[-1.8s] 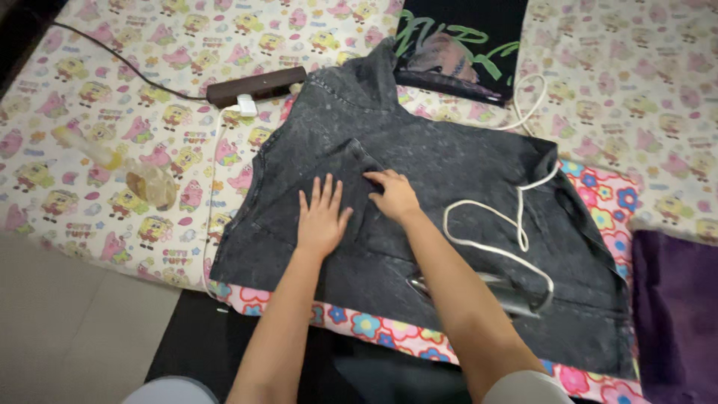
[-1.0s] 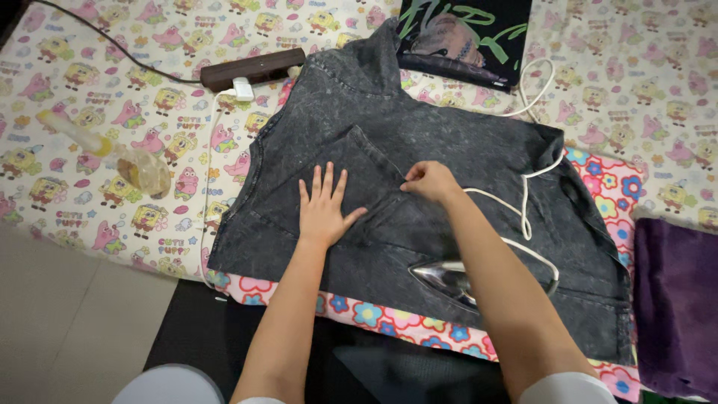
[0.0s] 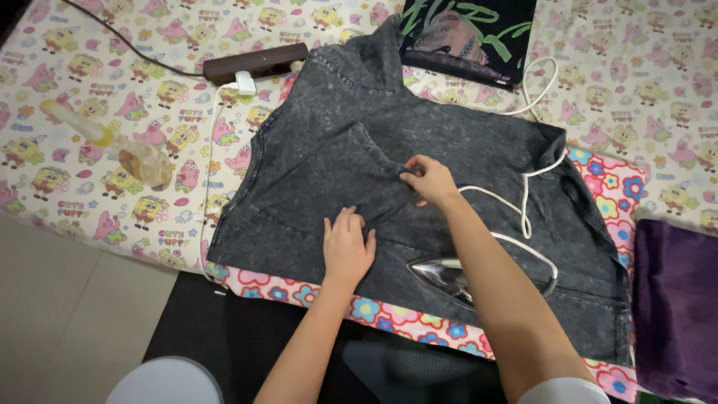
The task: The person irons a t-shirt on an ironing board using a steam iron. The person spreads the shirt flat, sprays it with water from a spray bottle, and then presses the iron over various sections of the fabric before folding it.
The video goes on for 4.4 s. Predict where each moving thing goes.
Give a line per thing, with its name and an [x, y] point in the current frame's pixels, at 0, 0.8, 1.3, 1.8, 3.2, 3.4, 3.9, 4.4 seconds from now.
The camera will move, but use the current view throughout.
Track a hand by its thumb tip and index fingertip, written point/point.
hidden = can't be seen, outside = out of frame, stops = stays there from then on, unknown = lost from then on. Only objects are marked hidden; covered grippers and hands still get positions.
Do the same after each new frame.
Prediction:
corded iron with gray handle: [466, 278] [466, 278] [466, 278] [466, 278] [466, 278] [466, 278] [470, 296] [346, 249]
left hand: [373, 232]/[361, 224] [375, 236]/[364, 228] [356, 206]/[347, 188] [275, 195]/[293, 203] [342, 238]/[343, 212] [351, 242]/[345, 206] [394, 276]/[384, 233] [295, 250]/[277, 220]
right hand: [402, 178]/[407, 170] [411, 182]/[407, 160] [376, 176]/[376, 156] [352, 265]/[359, 252] [342, 264]/[343, 230] [342, 278]/[352, 235] [459, 294]/[473, 271] [333, 240]/[357, 225]

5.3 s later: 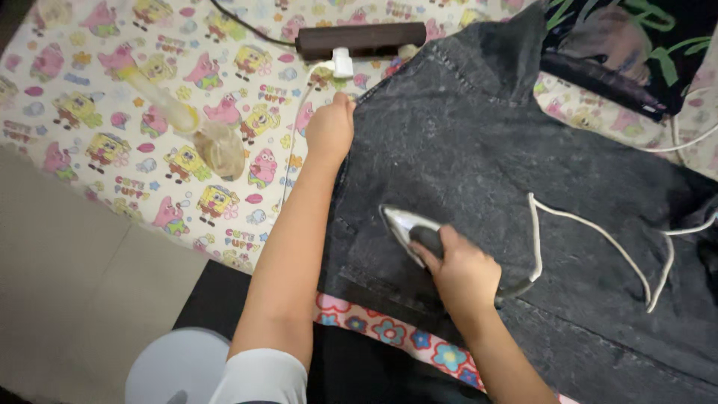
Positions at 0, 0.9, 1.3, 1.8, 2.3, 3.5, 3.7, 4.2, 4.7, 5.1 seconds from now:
dark gray acid-wash t-shirt: [544, 230] [538, 263] [533, 259] [524, 263] [524, 285] [518, 273] [518, 273] [530, 279] [530, 256] [520, 241]
corded iron with gray handle: [430, 247] [456, 305] [412, 254] [410, 238] [448, 312] [393, 249] [432, 294] [381, 270] [549, 269] [478, 244]
left hand: [353, 101]/[344, 104] [379, 187]/[372, 180] [367, 167]/[351, 168] [329, 259]/[319, 260] [329, 263]/[321, 265] [388, 301]/[345, 262] [321, 293]/[283, 268] [282, 265]/[278, 253] [338, 153]/[333, 138] [351, 121]/[338, 117]
right hand: [413, 243]/[441, 245] [441, 301]/[471, 298] [398, 249]/[427, 241] [395, 220]/[424, 216] [435, 327]/[452, 297] [372, 239]/[396, 224] [415, 289]/[441, 274] [363, 270]/[388, 251] [534, 260]/[562, 247] [460, 251]/[478, 232]

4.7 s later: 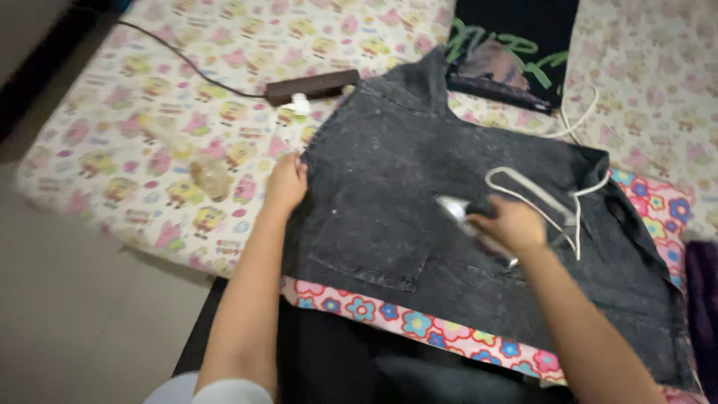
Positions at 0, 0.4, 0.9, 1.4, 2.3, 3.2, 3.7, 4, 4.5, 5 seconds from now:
dark gray acid-wash t-shirt: [471, 224] [462, 216] [464, 216] [472, 221] [460, 211] [454, 221] stops
corded iron with gray handle: [482, 226] [421, 212] [373, 178] [384, 124] [364, 153] [423, 213] [545, 260] [573, 252] [507, 263] [510, 156]
left hand: [302, 165]/[297, 154] [310, 141]/[300, 141] [340, 104]/[329, 101] [338, 92]/[331, 89] [307, 153]/[299, 150] [380, 213]/[354, 182] [411, 265]/[409, 233] [418, 260]/[412, 227] [431, 238]/[418, 202] [438, 239]/[421, 202]
right hand: [468, 220]/[489, 207] [407, 220]/[420, 205] [365, 183]/[378, 171] [371, 119]/[391, 111] [354, 149]/[375, 141] [414, 211]/[430, 195] [540, 273]/[547, 254] [557, 256]/[580, 251] [497, 271]/[510, 257] [495, 155]/[517, 147]

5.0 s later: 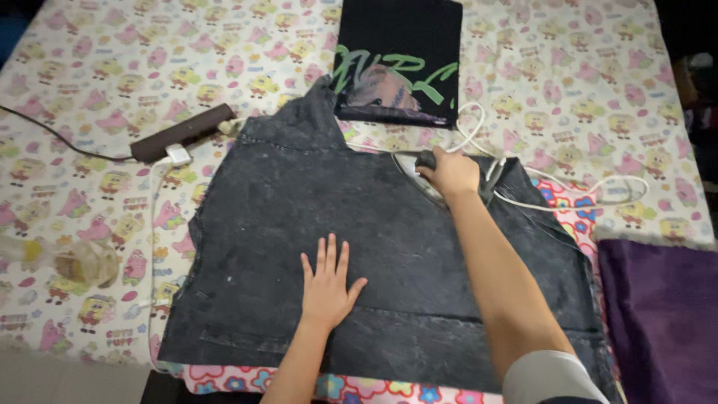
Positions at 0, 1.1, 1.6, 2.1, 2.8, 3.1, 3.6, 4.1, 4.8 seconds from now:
corded iron with gray handle: [430, 174] [386, 267] [553, 239] [486, 249] outside [695, 289] [708, 296] [699, 318] [699, 318]
left hand: [366, 277]/[343, 240] [303, 227]/[280, 210] [453, 300]/[445, 259] [449, 296]/[430, 253] [536, 336]/[530, 288] [532, 339]/[531, 295] [466, 308]/[461, 272] [437, 323]/[431, 283] [300, 216]/[265, 187]
right hand: [414, 175]/[435, 163] [377, 270]/[391, 252] [542, 236]/[567, 233] [490, 252]/[502, 240] outside [708, 312]/[712, 301] outside [517, 320]/[533, 289] [498, 222]/[513, 194]

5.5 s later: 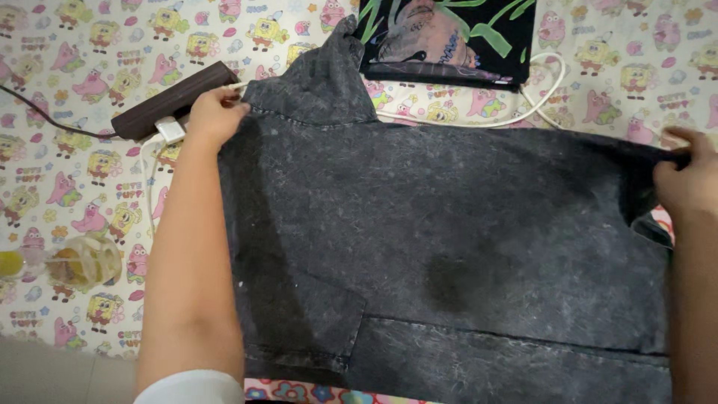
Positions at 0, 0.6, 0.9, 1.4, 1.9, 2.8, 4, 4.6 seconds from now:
dark gray acid-wash t-shirt: [443, 247] [428, 305] [419, 312] [423, 316] [407, 284] [400, 263] [417, 323] [412, 303]
left hand: [243, 112]/[233, 101] [226, 219]/[225, 211] [211, 232]/[206, 217] [249, 194]/[247, 184] [309, 135]/[279, 109] [310, 134]/[281, 109] [202, 351]/[213, 327] [238, 186]/[231, 171]
right hand: [669, 168]/[664, 148] [663, 276]/[659, 270] [642, 308]/[632, 290] [448, 266]/[447, 255] [330, 128]/[324, 103] [329, 133]/[342, 127] [348, 359]/[324, 329] [609, 308]/[614, 293]

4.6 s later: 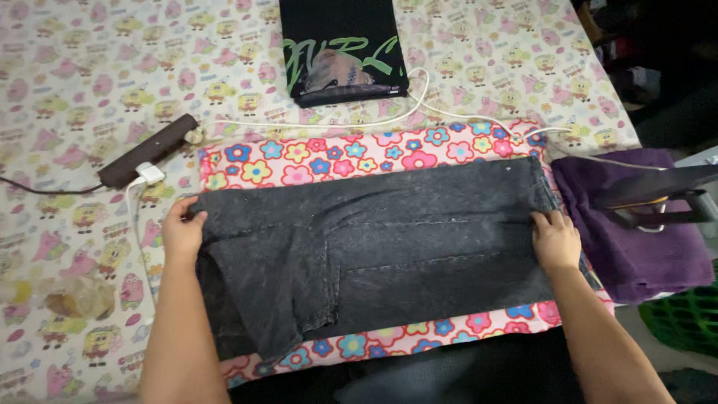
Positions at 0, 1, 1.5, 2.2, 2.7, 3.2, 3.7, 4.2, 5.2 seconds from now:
dark gray acid-wash t-shirt: [381, 252] [388, 262] [391, 262] [381, 257] [378, 256] [382, 251] [393, 252] [393, 252] [397, 264]
left hand: [206, 214]/[198, 201] [322, 251]/[316, 243] [369, 206]/[378, 193] [402, 238]/[395, 190] [399, 235]/[394, 189] [401, 235]/[393, 188] [401, 235]/[393, 189] [278, 300]/[262, 285] [302, 349]/[300, 345]
right hand: [535, 228]/[533, 215] [546, 221]/[545, 216] [517, 171]/[512, 157] [486, 198]/[500, 164] [526, 180]/[544, 173] [525, 177]/[545, 164] [488, 188]/[516, 159] [442, 209]/[443, 192] [360, 275]/[350, 270]

